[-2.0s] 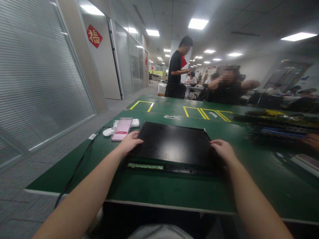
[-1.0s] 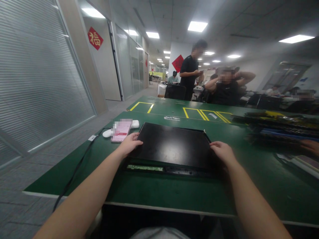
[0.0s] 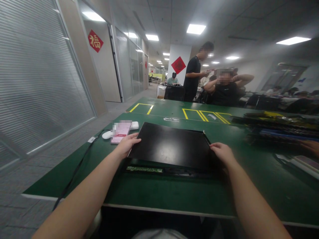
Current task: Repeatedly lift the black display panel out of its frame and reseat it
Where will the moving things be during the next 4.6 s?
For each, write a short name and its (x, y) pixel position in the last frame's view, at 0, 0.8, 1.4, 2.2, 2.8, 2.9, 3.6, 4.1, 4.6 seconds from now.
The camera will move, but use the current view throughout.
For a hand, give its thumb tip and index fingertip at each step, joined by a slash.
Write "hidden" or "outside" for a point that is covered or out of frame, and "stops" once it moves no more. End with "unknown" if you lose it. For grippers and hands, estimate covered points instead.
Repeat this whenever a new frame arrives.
left hand: (143, 141)/(143, 134) (142, 143)/(143, 138) (142, 145)/(142, 142) (142, 147)/(142, 135) (142, 162)/(150, 151) (139, 165)/(150, 151) (140, 164)/(152, 152) (145, 154)/(147, 142) (135, 146)/(141, 142)

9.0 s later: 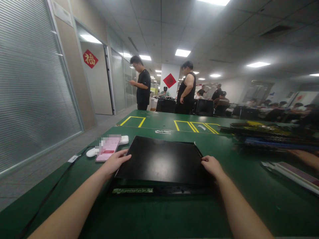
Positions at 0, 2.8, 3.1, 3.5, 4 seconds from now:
black display panel: (163, 160) (216, 148) (221, 148) (214, 148) (215, 149)
left hand: (134, 154)/(134, 151) (133, 165)/(134, 158) stops
right hand: (203, 162)/(201, 161) (230, 155)/(232, 154) (230, 156)/(234, 155) (223, 158)/(224, 154) (222, 159)/(225, 157)

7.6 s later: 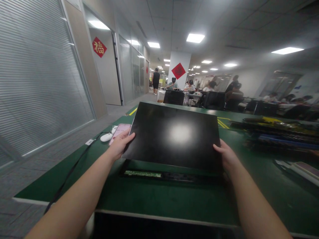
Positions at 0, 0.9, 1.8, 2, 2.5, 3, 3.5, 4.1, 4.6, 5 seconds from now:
black display panel: (175, 135) (177, 134) (176, 144) stops
left hand: (138, 134)/(139, 128) (139, 135)/(138, 128) (146, 146)/(142, 136) (145, 147)/(142, 138) (145, 149)/(141, 136) stops
right hand: (212, 145)/(211, 137) (213, 145)/(213, 137) (208, 150)/(207, 145) stops

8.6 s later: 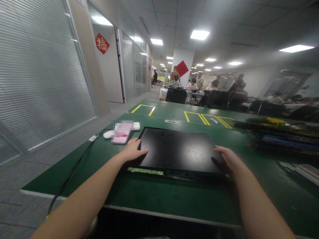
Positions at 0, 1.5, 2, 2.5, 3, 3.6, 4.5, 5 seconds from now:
left hand: (148, 150)/(143, 142) (147, 150)/(141, 141) (146, 150)/(141, 141) (146, 150)/(141, 141) (146, 150)/(141, 142) (150, 156)/(152, 144) (157, 171)/(162, 161) (157, 170)/(161, 164)
right hand: (214, 150)/(212, 148) (218, 150)/(215, 147) (217, 150)/(215, 148) (216, 151)/(213, 149) (216, 152)/(213, 150) (216, 153)/(213, 151) (209, 170)/(206, 151) (215, 183)/(206, 155)

